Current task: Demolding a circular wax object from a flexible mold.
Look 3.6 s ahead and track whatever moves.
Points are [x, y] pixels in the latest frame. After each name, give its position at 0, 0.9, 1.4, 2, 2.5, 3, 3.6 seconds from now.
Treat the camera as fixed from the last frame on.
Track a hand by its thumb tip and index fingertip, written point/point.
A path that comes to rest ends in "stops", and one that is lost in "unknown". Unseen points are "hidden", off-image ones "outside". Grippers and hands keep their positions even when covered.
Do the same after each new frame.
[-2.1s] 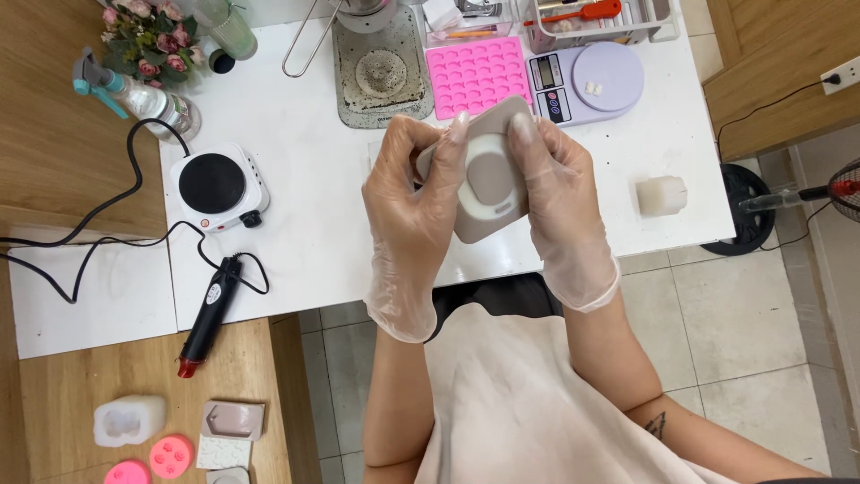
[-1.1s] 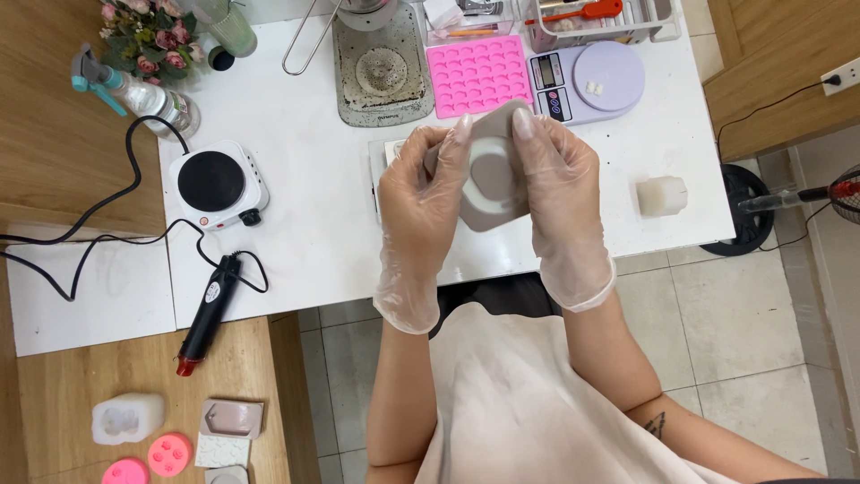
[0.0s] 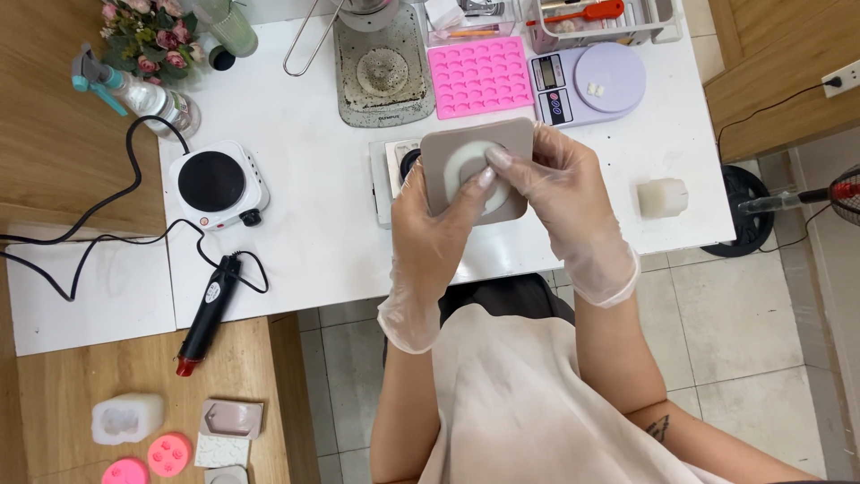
taupe silicone mold with white wax ring: [478, 173] [478, 164] [486, 151] [480, 167] [578, 322] [584, 323] [541, 296]
left hand: [493, 176]/[472, 159] [500, 185]/[485, 156] [460, 221]/[435, 141] [468, 195]/[451, 160] [535, 341]/[544, 320] [539, 351]/[553, 320] [548, 319]/[551, 296]
right hand: [484, 148]/[496, 146] [557, 120]/[476, 118] [514, 161]/[511, 117] [498, 187]/[508, 159] [610, 307]/[603, 299] [620, 316]/[610, 299] [599, 292]/[580, 276]

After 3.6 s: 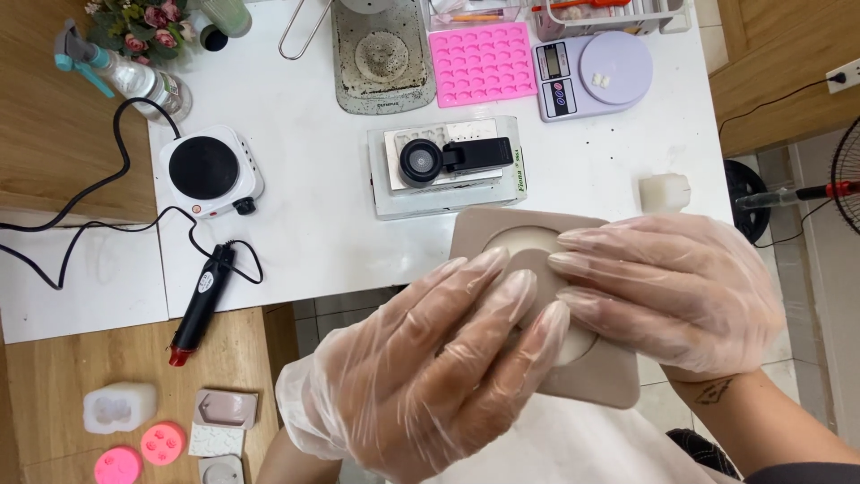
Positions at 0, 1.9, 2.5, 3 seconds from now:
taupe silicone mold with white wax ring: [540, 304] [588, 330] [605, 359] [589, 324]
left hand: [550, 335]/[556, 315] [524, 356]/[534, 352] [520, 367]/[535, 354] [534, 319]/[538, 336]
right hand: [598, 298]/[579, 280] [650, 269]/[631, 263] [596, 260]/[607, 262] [586, 296]/[587, 282]

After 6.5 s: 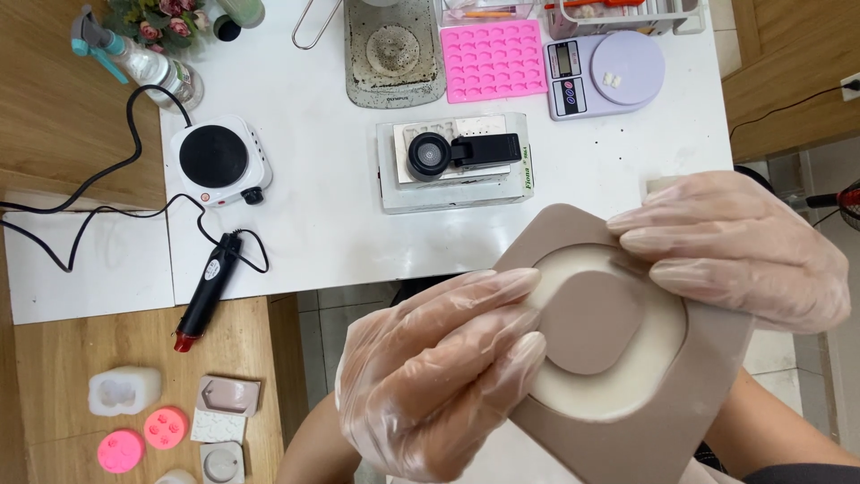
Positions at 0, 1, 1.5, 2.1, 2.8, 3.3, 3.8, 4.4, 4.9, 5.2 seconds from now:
taupe silicone mold with white wax ring: [601, 336] [507, 242] [481, 245] [484, 225] [474, 217] [476, 212] [478, 211] [477, 203] [481, 191] [484, 196]
left hand: [542, 330]/[540, 334] [508, 298]/[374, 193] [445, 233]/[459, 220] [458, 194]/[467, 203] [438, 185]/[451, 195] [496, 212]/[474, 205] [487, 203]/[472, 208] [432, 186]/[464, 181] [482, 192]/[465, 189] [489, 200]/[470, 190]
right hand: [850, 207]/[815, 159] [547, 239]/[562, 252] [517, 217]/[539, 166] [523, 176]/[516, 204] [505, 160]/[507, 199] [505, 156]/[514, 204] [507, 151]/[510, 196] [515, 153]/[499, 186] [535, 160]/[510, 188] [486, 195]/[496, 188]

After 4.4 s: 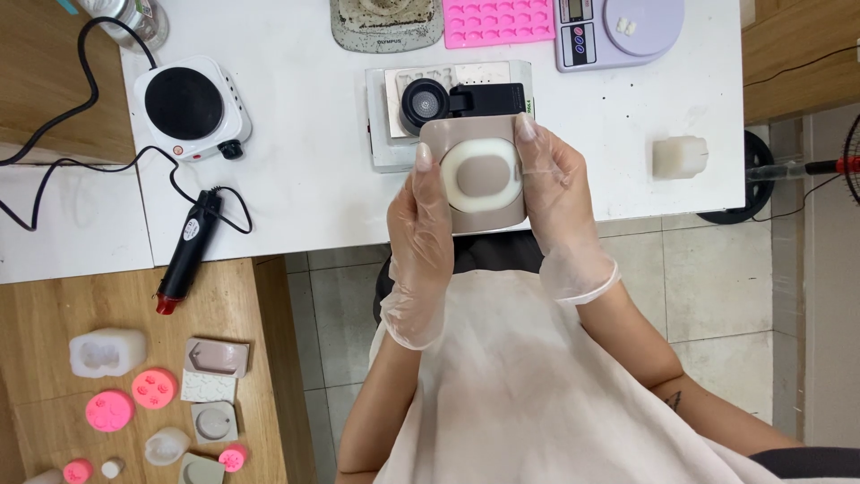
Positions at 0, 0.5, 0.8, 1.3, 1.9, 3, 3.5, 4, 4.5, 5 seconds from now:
taupe silicone mold with white wax ring: [478, 175] [483, 161] [486, 167] [487, 166] [488, 162] [492, 172] [493, 169] [495, 147] [498, 145] [504, 140]
left hand: [428, 156]/[465, 148] [485, 164]/[465, 158] [493, 173]/[471, 159] [485, 170]/[465, 163] [470, 158]/[469, 165] [467, 154]/[485, 169] [462, 149]/[483, 164] [483, 177]/[467, 120] [478, 172]/[463, 124] [515, 165]/[488, 160]
right hand: [523, 117]/[502, 154] [546, 126]/[514, 156] [488, 165]/[500, 156] [485, 168]/[502, 154] [487, 159]/[496, 149] [483, 175]/[489, 155] [486, 170]/[489, 152] [477, 160]/[488, 147] [491, 145]/[490, 142] [498, 143]/[499, 142]

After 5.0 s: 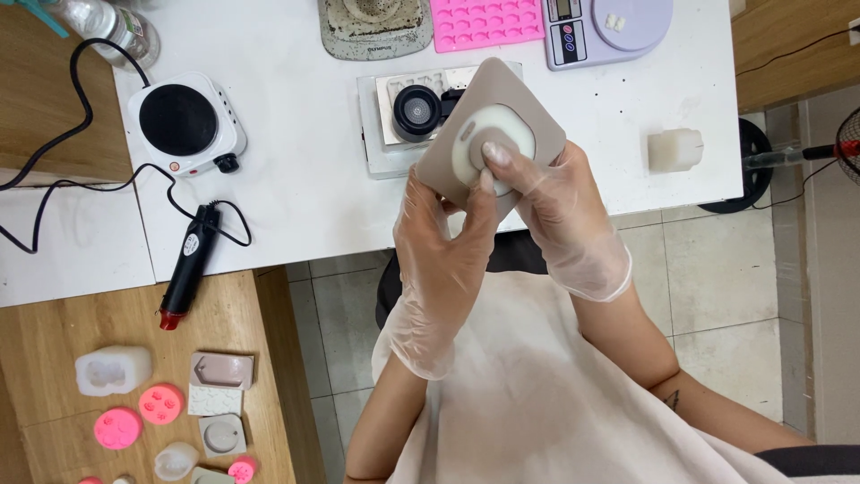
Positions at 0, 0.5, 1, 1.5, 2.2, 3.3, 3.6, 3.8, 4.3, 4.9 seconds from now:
taupe silicone mold with white wax ring: [492, 144] [495, 152] [504, 147] [492, 154] [494, 169] [493, 154] [500, 153] [502, 153] [506, 158] [499, 182]
left hand: [503, 168]/[476, 165] [495, 179]/[476, 165] [497, 176]/[481, 165] [452, 172]/[470, 169] [454, 157]/[465, 182] [439, 155]/[469, 181] [438, 149]/[474, 176] [438, 149]/[477, 176] [460, 126]/[466, 168] [459, 111]/[493, 128]
right hand: [486, 147]/[488, 146] [496, 165]/[492, 144] [520, 144]/[504, 139] [527, 132]/[498, 156] [549, 107]/[513, 148] [562, 107]/[507, 130] [568, 103]/[509, 138] [566, 101]/[506, 140] [574, 103]/[532, 150] [573, 127]/[509, 144]

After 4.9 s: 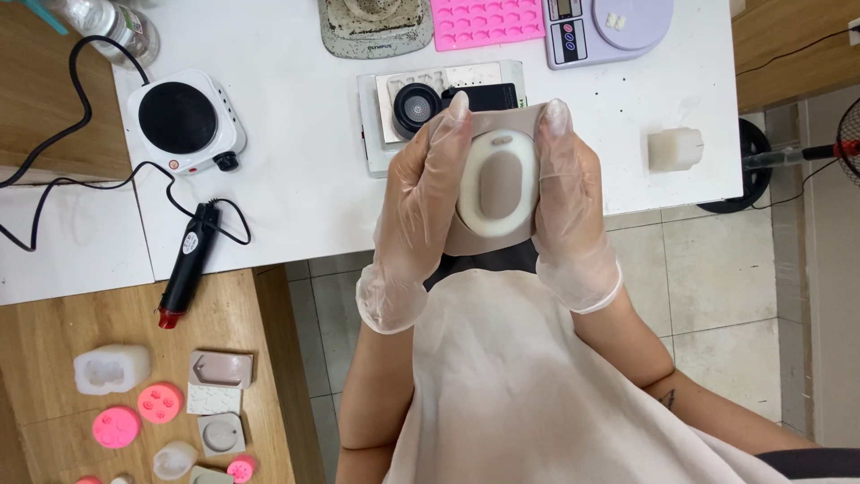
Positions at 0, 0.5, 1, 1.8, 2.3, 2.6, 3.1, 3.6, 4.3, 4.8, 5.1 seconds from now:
taupe silicone mold with white wax ring: [499, 181] [505, 183] [508, 183] [520, 152] [510, 147] [505, 168] [506, 165] [506, 165] [508, 154] stops
left hand: [458, 110]/[492, 127] [464, 120]/[501, 147] [464, 118]/[506, 149] [467, 173]/[485, 212] [479, 177]/[489, 139] [472, 146]/[488, 136] [443, 130]/[469, 178] [443, 129]/[485, 153] [468, 146]/[467, 171] [454, 144]/[464, 174] [454, 143]/[456, 181]
right hand: [572, 126]/[508, 143] [572, 119]/[510, 142] [574, 114]/[513, 142] [587, 98]/[525, 146] [584, 111]/[529, 127] [551, 99]/[526, 153] [562, 97]/[537, 163] [564, 86]/[506, 130] [576, 97]/[526, 133] [575, 90]/[514, 117] [570, 93]/[512, 119]

